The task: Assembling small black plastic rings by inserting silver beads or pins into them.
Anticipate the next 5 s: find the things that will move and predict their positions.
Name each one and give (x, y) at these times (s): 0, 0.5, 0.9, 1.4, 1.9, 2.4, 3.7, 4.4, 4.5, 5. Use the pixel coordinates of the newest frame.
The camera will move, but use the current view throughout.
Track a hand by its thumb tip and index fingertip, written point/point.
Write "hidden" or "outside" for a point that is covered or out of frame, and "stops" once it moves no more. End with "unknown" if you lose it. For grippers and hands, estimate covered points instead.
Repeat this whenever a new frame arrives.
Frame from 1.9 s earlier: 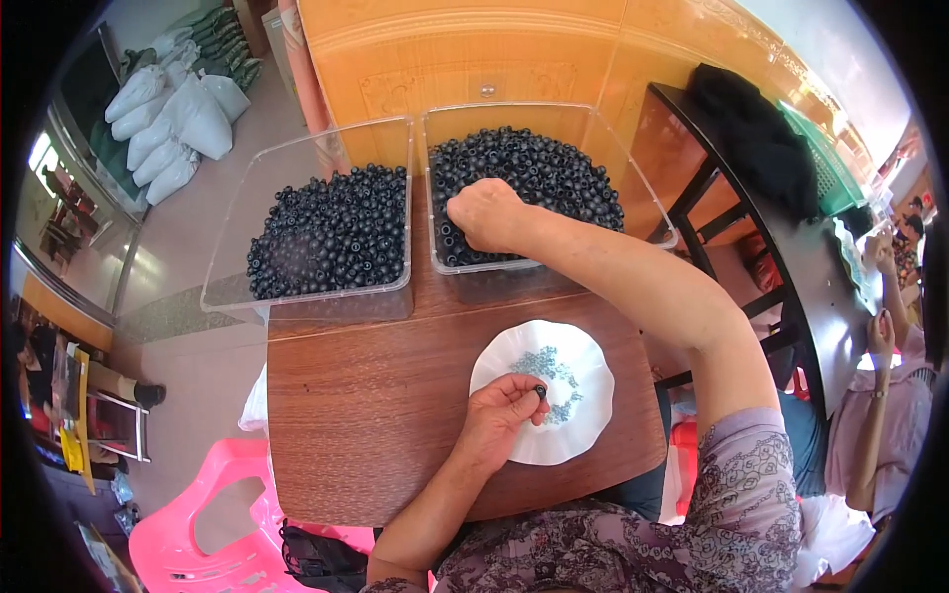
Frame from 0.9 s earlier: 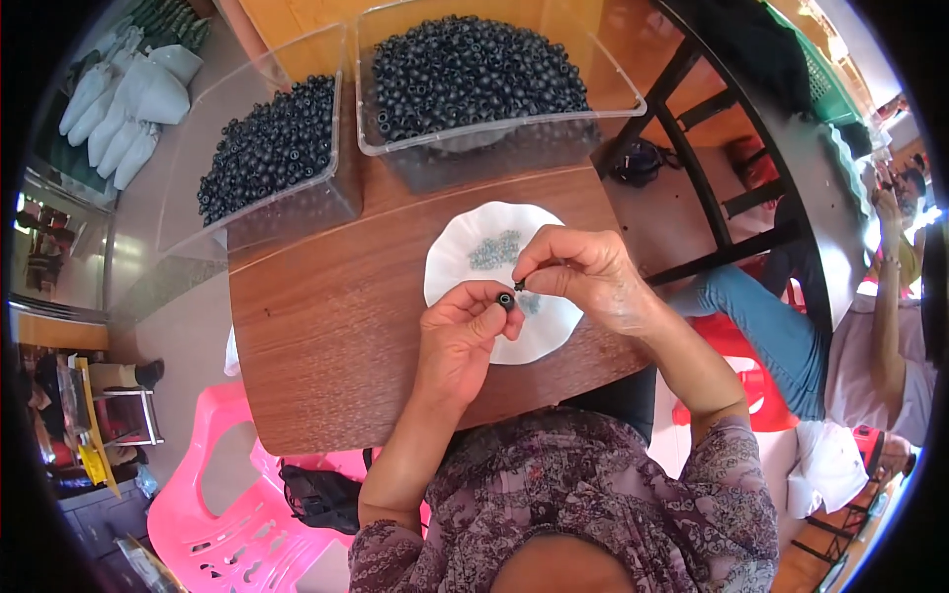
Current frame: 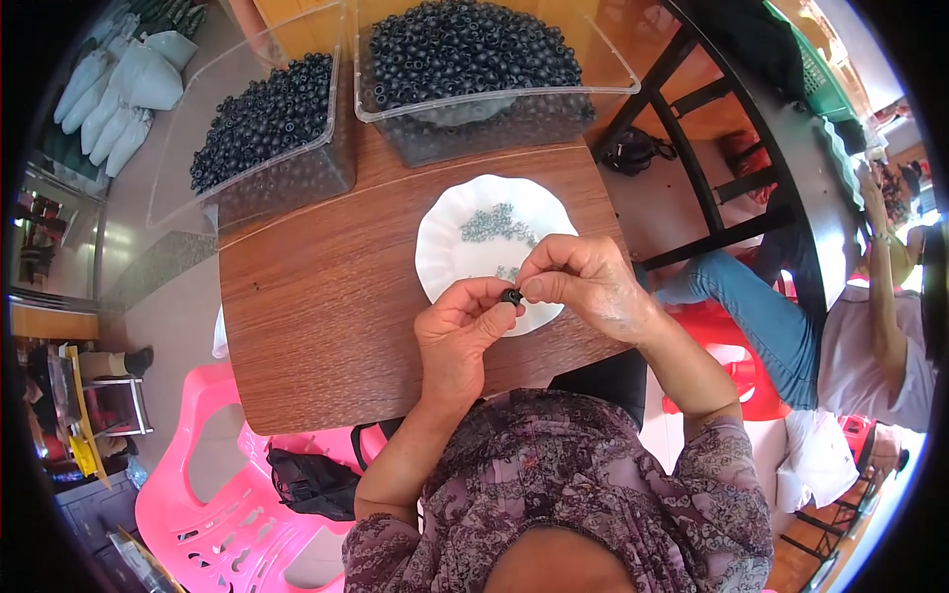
left hand: (511, 308)/(508, 287) (518, 308)/(512, 285) (515, 301)/(512, 281) (515, 299)/(513, 281) (520, 301)/(516, 284) (520, 301)/(519, 289) (500, 293)/(515, 296) (493, 307)/(505, 296) (492, 306)/(505, 299) (497, 316)/(500, 307)
right hand: (528, 287)/(523, 283) (525, 292)/(525, 288) (524, 288)/(523, 280) (534, 286)/(527, 276) (538, 289)/(533, 277) (540, 291)/(529, 279) (526, 309)/(533, 287) (513, 316)/(519, 289) (511, 318)/(518, 291) (506, 323)/(511, 295)

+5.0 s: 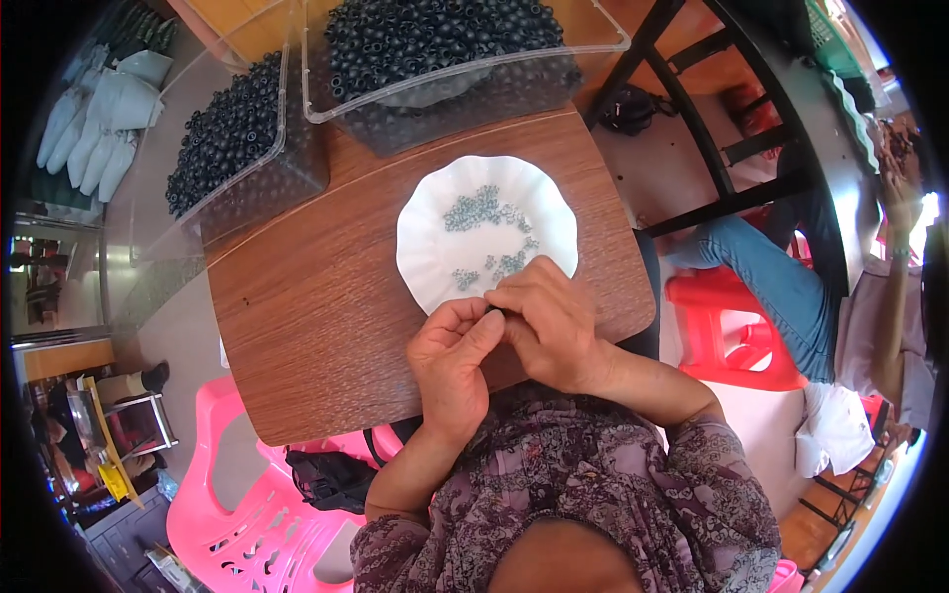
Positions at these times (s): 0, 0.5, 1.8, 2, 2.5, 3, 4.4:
black plastic ring: (494, 308) (212, 176) hidden hidden hidden hidden hidden
black plastic ring: hidden hidden hidden hidden hidden (452, 235) (502, 301)
left hand: (487, 316)/(489, 305) (228, 179)/(210, 170) (365, 90)/(368, 73) (394, 65)/(390, 52) (395, 56)/(389, 53) (437, 232)/(458, 213) (496, 308)/(498, 287)
right hand: (497, 321)/(497, 293) (520, 263)/(505, 243) (513, 270)/(519, 258) (520, 266)/(527, 255) (523, 266)/(530, 255) (519, 275)/(522, 261) (521, 308)/(520, 294)

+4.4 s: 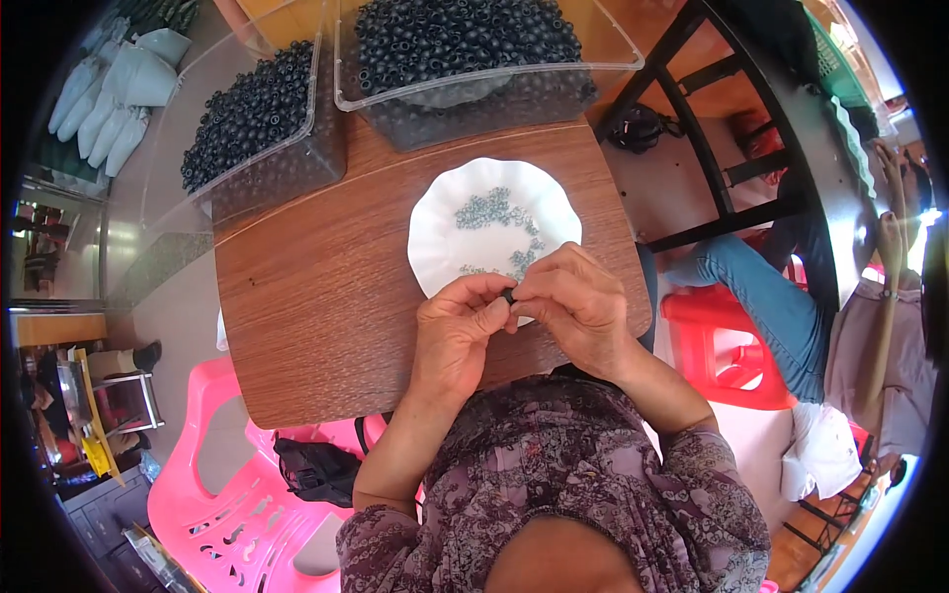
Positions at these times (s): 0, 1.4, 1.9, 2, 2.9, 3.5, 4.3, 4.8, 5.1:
black plastic ring: (509, 295) (489, 252) (486, 250) (485, 248) (485, 247) (481, 254) (502, 295) (512, 303) (518, 308)
small black plastic insert: hidden hidden hidden hidden hidden (499, 218) (524, 282) (528, 298) (529, 307)
left hand: (503, 301)/(506, 282) (483, 258)/(491, 247) (480, 256)/(488, 242) (478, 254)/(486, 242) (476, 253)/(485, 239) (472, 258)/(481, 246) (493, 301)/(499, 284) (509, 311)/(510, 293) (517, 315)/(517, 296)
right hand: (527, 303)/(528, 287) (420, 43)/(407, 44) (416, 65)/(408, 60) (419, 69)/(411, 61) (427, 41)/(420, 38) (507, 225)/(490, 212) (532, 290)/(525, 271) (537, 309)/(533, 287) (537, 313)/(532, 297)

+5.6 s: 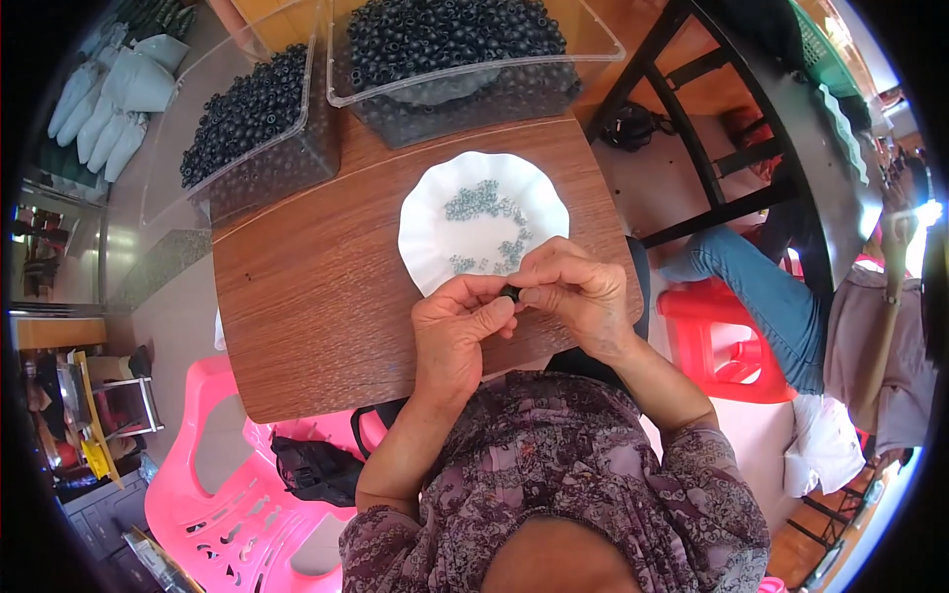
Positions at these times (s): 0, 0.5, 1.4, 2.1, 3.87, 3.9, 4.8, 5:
black plastic ring: (510, 294) (511, 292) (514, 303) (508, 286) (323, 250) (296, 234) hidden hidden
left hand: (508, 300)/(507, 284) (505, 293)/(507, 280) (493, 290)/(508, 292) (475, 285)/(494, 280) (331, 257)/(328, 239) (299, 241)/(293, 223) (337, 90)/(341, 65) (378, 56)/(388, 48)
right hand: (523, 299)/(517, 281) (512, 310)/(516, 277) (506, 309)/(516, 278) (493, 296)/(509, 274) (526, 285)/(527, 244) (530, 276)/(529, 242) (497, 267)/(495, 261) (506, 255)/(505, 244)

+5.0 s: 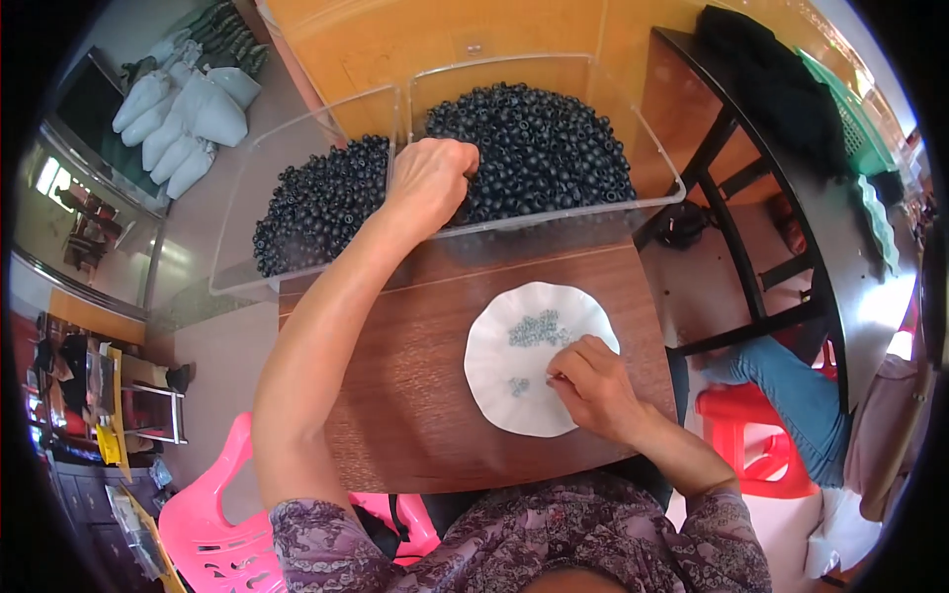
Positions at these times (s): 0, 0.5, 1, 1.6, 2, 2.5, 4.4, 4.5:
black plastic ring: hidden hidden (511, 248) (543, 369) (533, 374) (530, 390) (565, 457) (565, 455)
tiny silver bead: (549, 377) (564, 372) (575, 358) (563, 368) (555, 375) (556, 392) hidden hidden
left hand: (459, 177)/(468, 168) (469, 184)/(470, 186) (506, 267)/(499, 245) (540, 380)/(547, 361) (523, 371)/(537, 360) (517, 385)/(535, 373) (553, 452)/(567, 456) (553, 449)/(567, 451)
right hand: (561, 380)/(562, 373) (571, 376)/(576, 368) (579, 368)/(583, 356) (556, 377)/(556, 364) (566, 379)/(565, 370) (565, 397)/(565, 388) (583, 474)/(581, 465) (583, 469)/(581, 461)

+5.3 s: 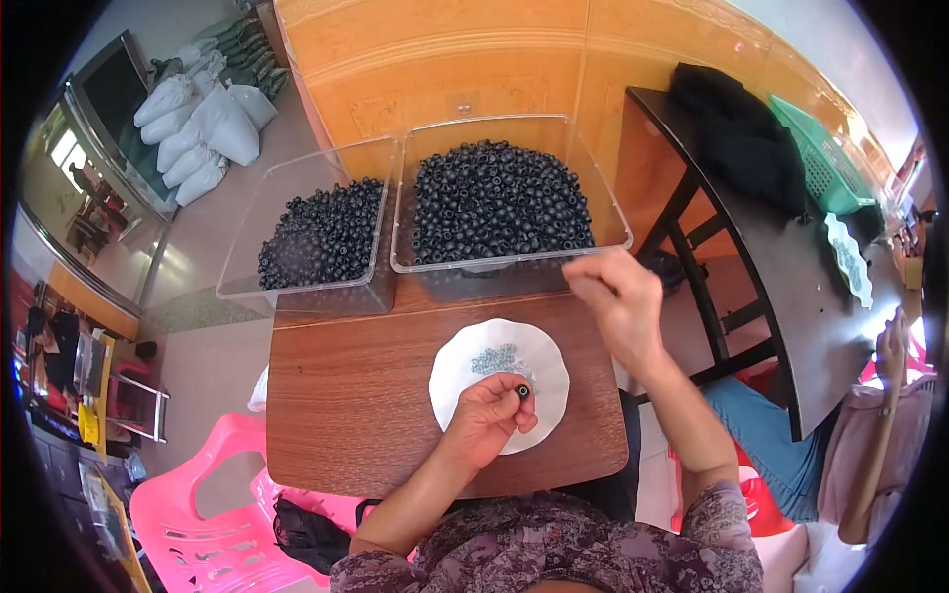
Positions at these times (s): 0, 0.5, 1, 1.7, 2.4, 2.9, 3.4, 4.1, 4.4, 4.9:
black plastic ring: (522, 391) (503, 393) (496, 386) (492, 382) (479, 373) (491, 399) (500, 413) (508, 420) stops
small black plastic insert: hidden hidden hidden hidden hidden (506, 395) (507, 412) (515, 419) hidden hidden
left hand: (512, 392)/(524, 388) (495, 395)/(507, 389) (488, 388)/(498, 380) (486, 384)/(496, 378) (472, 377)/(483, 368) (482, 401)/(495, 392) (491, 414)/(501, 404) (502, 421)/(510, 414) (504, 424)/(514, 417) (500, 417)/(513, 414)
right hand: (580, 282)/(575, 272) (486, 213)/(479, 212) (464, 225)/(457, 223) (459, 211)/(464, 216) (492, 377)/(498, 369) (510, 408)/(505, 390) (516, 418)/(513, 405) (521, 424)/(519, 415) stops

